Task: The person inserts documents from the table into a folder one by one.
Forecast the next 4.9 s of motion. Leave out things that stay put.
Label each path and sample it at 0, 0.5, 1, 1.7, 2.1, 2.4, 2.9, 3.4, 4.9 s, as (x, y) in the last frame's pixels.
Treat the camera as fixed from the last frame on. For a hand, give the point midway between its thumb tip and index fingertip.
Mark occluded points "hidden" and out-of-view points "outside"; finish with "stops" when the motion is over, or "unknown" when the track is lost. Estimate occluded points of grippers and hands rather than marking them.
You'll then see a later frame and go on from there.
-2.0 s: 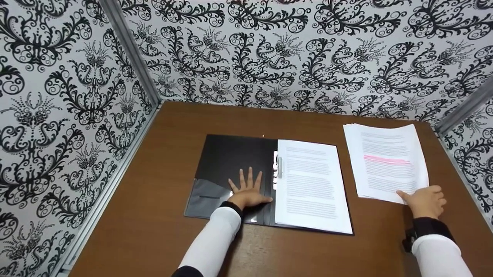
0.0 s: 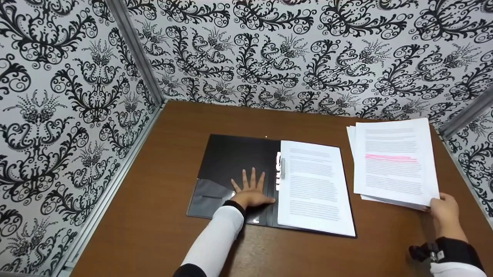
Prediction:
printed sheet with pink highlighting: hidden hidden hidden (344, 165) (332, 173) (325, 179) (318, 183) (314, 184) (313, 185)

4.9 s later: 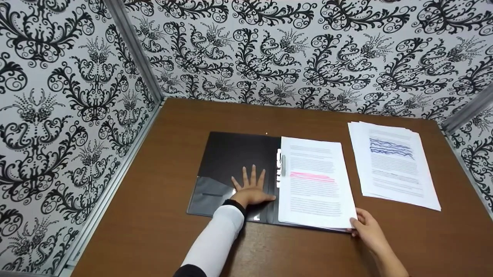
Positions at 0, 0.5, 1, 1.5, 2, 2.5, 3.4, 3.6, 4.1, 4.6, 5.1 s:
right hand: (354, 217) (354, 217) (354, 215) (355, 215) (367, 208) (388, 193) (423, 193) (422, 197) (422, 199) (426, 199) (430, 199)

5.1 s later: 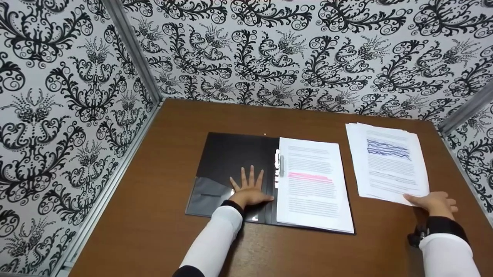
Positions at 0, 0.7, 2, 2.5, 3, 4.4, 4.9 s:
printed sheet with one blue scribbled block: (391, 165) (391, 165) (390, 163) (393, 162) hidden (346, 163) (321, 176)
right hand: (426, 200) (425, 199) (428, 195) (436, 195) unknown

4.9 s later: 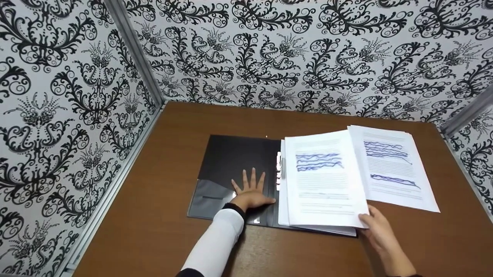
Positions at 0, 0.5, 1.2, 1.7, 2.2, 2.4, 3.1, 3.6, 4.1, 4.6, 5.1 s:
printed sheet with one blue scribbled block: (323, 178) (317, 182) (315, 182) stops
right hand: (364, 212) (357, 214) (352, 214) (352, 214) (353, 215) (352, 216) (354, 214) (357, 217) (359, 219) (367, 210) (403, 198)

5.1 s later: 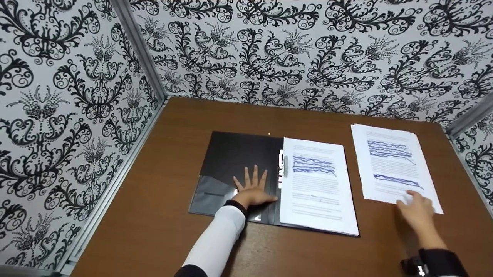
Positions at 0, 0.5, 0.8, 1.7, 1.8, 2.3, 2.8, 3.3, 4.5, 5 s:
right hand: (406, 198) (422, 201) (423, 202) unknown

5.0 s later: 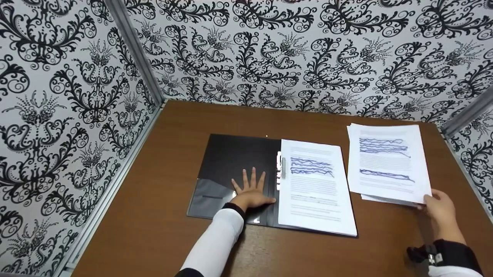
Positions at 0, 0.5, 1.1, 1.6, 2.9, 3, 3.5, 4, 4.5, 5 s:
printed sheet with two blue scribbled blocks: (386, 162) (397, 153) (377, 154) (336, 170) (315, 183) stops
right hand: (431, 196) (433, 192) (410, 198) (375, 212) (355, 218) (355, 218) (353, 218) (355, 217) stops

